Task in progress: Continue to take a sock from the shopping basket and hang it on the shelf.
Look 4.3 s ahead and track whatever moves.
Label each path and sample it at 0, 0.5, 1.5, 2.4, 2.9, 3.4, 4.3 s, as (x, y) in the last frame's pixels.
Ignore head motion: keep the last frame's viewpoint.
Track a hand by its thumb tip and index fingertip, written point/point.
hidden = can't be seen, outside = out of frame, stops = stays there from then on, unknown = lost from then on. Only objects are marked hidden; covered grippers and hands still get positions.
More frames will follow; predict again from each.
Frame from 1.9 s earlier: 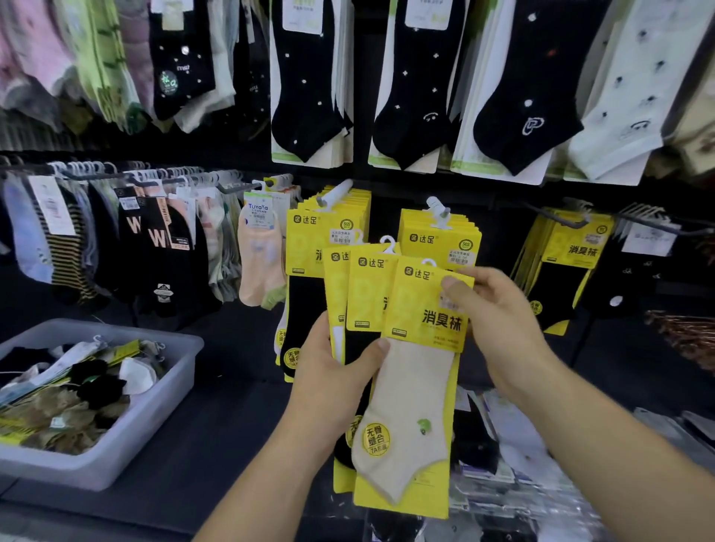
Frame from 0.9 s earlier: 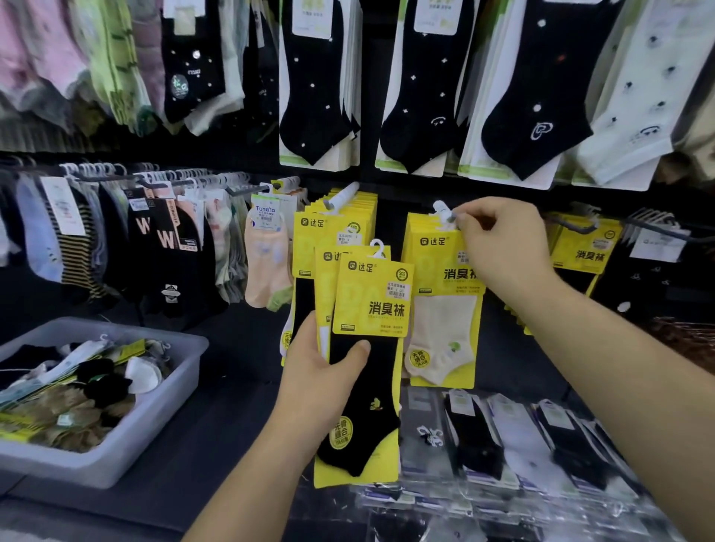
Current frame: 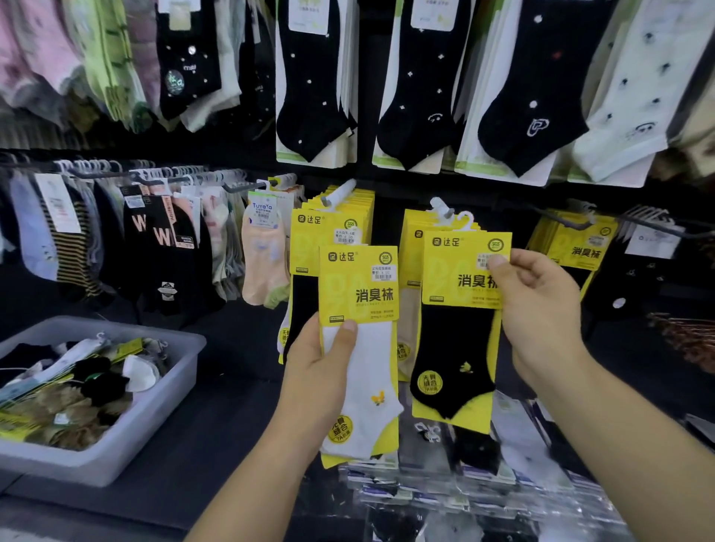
black socks on yellow card: (459, 330) (438, 319) hidden hidden hidden hidden hidden
white butterfly socks on yellow card: (360, 355) (368, 358) (415, 329) (413, 315) (413, 288) (414, 276) (414, 276)
left hand: (347, 319)/(363, 304) (358, 319)/(373, 304) (429, 288)/(436, 288) (429, 244)/(404, 239) (420, 224)/(423, 225) (432, 264)/(399, 246) outside
right hand: (495, 256)/(495, 252) (470, 256)/(474, 256) (463, 209)/(458, 224) (439, 281)/(451, 248) (431, 257)/(442, 229) (440, 279)/(457, 255) outside

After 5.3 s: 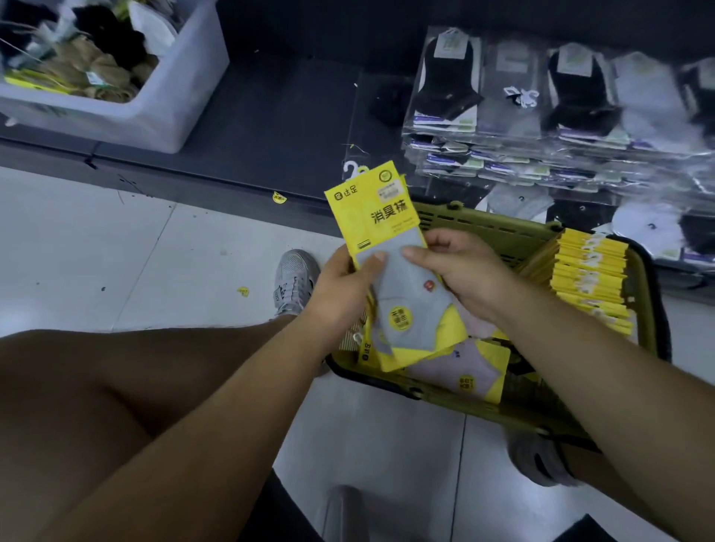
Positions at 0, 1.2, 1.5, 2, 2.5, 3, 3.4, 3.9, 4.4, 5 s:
pale pink socks on yellow card: (478, 322) (478, 322) (478, 322) (442, 301) (458, 241) (447, 270) hidden hidden outside outside
lavender socks on yellow card: (449, 369) (418, 271) (364, 279) (352, 284) (363, 280) hidden hidden hidden hidden hidden
gray socks with red logo on yellow card: (397, 266) (358, 299) hidden hidden hidden hidden hidden hidden hidden hidden
left hand: (379, 255)/(382, 250) (360, 237)/(364, 240) (356, 261)/(359, 249) (345, 260)/(342, 255) (353, 253)/(353, 242) (393, 194)/(390, 190) outside outside unknown
right hand: (403, 250)/(403, 251) (424, 246)/(432, 260) (421, 263)/(424, 276) (439, 290)/(445, 273) (461, 220)/(459, 211) (438, 218)/(435, 204) outside unknown

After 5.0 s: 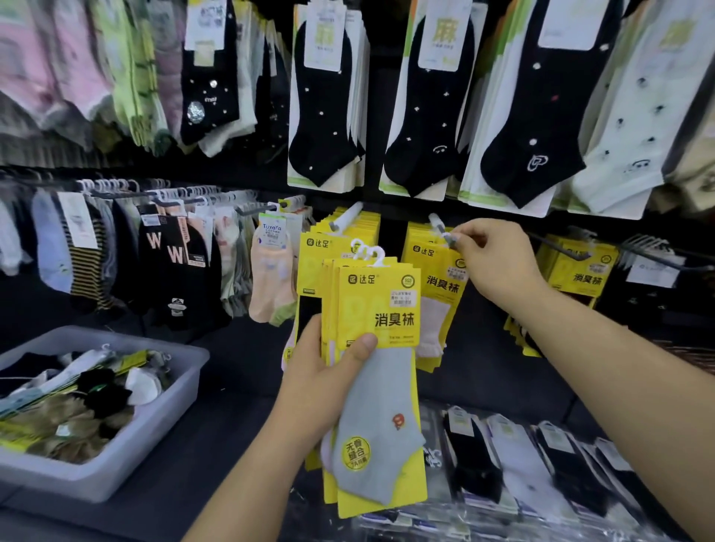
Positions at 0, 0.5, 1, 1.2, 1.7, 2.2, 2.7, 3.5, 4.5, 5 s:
pale pink socks on yellow card: (438, 304) (447, 355) (447, 355) hidden hidden hidden hidden hidden hidden hidden
gray socks with red logo on yellow card: (380, 389) (388, 397) (460, 381) (455, 341) (436, 302) (436, 302) hidden hidden hidden hidden
lavender socks on yellow card: hidden hidden (369, 388) (372, 389) (382, 390) (444, 373) (446, 334) (448, 260) hidden hidden
white butterfly socks on yellow card: hidden hidden hidden hidden hidden (379, 394) (381, 395) (434, 382) (455, 279) (455, 279)
gray socks with red logo on yellow card: hidden hidden hidden hidden hidden hidden hidden (366, 395) (387, 397) (415, 406)
left hand: (371, 338)/(357, 322) (384, 340)/(365, 325) (365, 336)/(363, 324) (369, 338)/(364, 326) (378, 339)/(370, 328) (368, 333)/(369, 326) (362, 332)/(365, 329) (367, 336)/(370, 328) (384, 343)/(377, 329) (382, 349)/(380, 338)
right hand: (453, 230)/(446, 240) (397, 286)/(414, 286) (483, 276)/(474, 282) (485, 257)/(482, 259) (447, 266)/(450, 289) (463, 291)/(458, 294) (464, 270)/(468, 274) (448, 293)/(449, 299) (410, 305)/(418, 320) (439, 297)/(441, 293)

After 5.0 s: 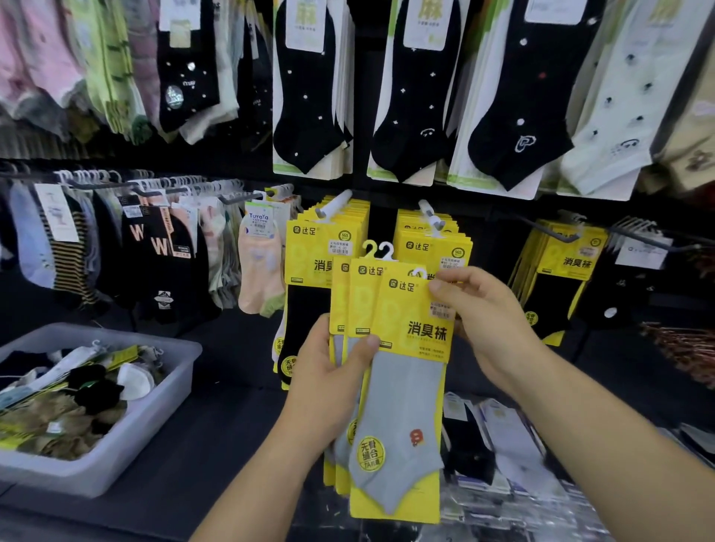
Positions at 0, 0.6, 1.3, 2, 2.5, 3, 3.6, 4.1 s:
gray socks with red logo on yellow card: (404, 391) (430, 337) (435, 254) hidden hidden hidden hidden hidden
gray socks with red logo on yellow card: (360, 318) (360, 369) (379, 376) (435, 333) (444, 281) hidden hidden hidden
heather gray socks on yellow card: (338, 307) (334, 308) (342, 314) (353, 368) (391, 393) (430, 336) (426, 315) (419, 295)
left hand: (371, 336)/(369, 325) (361, 330)/(361, 318) (380, 338)/(371, 323) (344, 328)/(357, 320) (384, 345)/(390, 335) (422, 291)/(421, 286) (427, 255)/(398, 246) (419, 233)/(419, 228)
right hand: (428, 283)/(430, 278) (465, 225)/(454, 235) (411, 277)/(414, 284) (457, 244)/(456, 245) (457, 285)/(447, 306) (480, 252)/(475, 257) (439, 279)/(458, 248) (427, 261)/(447, 237)

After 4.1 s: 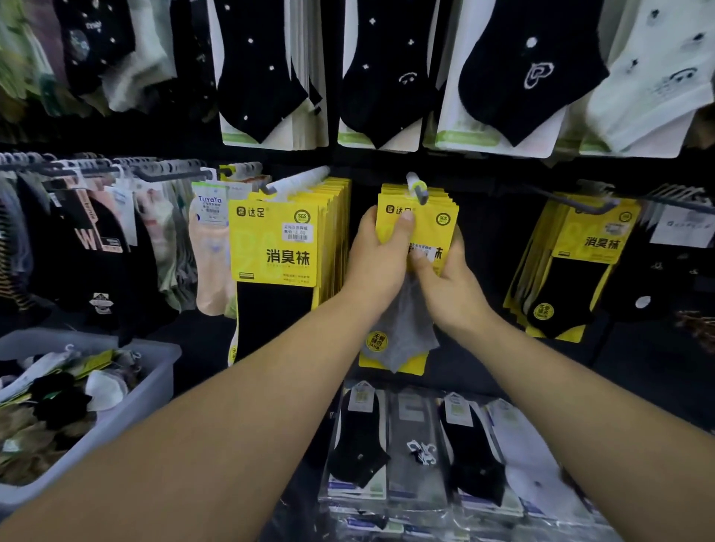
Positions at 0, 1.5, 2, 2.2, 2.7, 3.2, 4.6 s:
left hand: (404, 212)/(405, 206) outside outside outside outside outside outside
right hand: (416, 246)/(440, 216) outside outside outside outside outside outside

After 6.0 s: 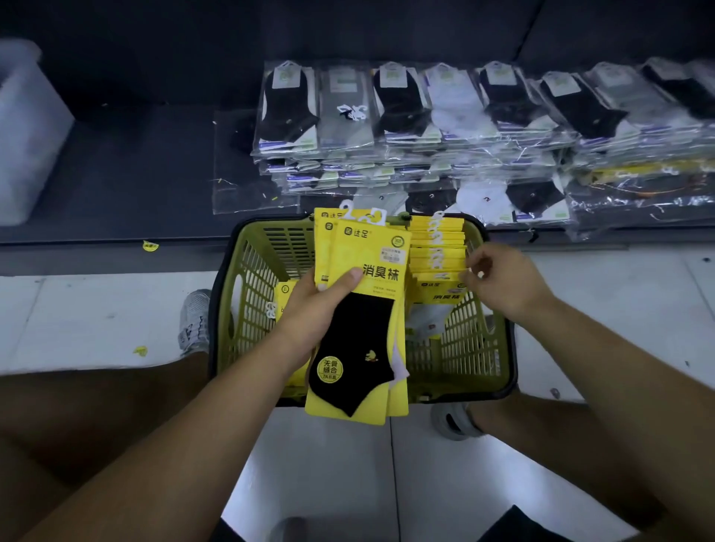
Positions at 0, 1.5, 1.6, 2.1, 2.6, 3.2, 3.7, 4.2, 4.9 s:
beige socks on yellow card: (324, 251) (291, 200) (278, 192) (244, 170) outside hidden hidden hidden hidden
black socks on yellow card: (360, 322) (329, 311) (327, 305) (299, 268) (197, 82) outside outside outside outside
gray socks with red logo on yellow card: (433, 307) (411, 284) (413, 276) (367, 275) (306, 72) outside outside outside hidden
lavender socks on yellow card: hidden hidden hidden hidden (222, 117) outside outside outside outside
left hand: (356, 273)/(356, 266) (332, 240)/(325, 238) (326, 237)/(315, 232) (305, 187)/(313, 185) outside outside outside outside outside
right hand: (460, 274)/(467, 270) (393, 166)/(389, 194) (396, 147)/(400, 181) (365, 125)/(368, 159) outside outside unknown

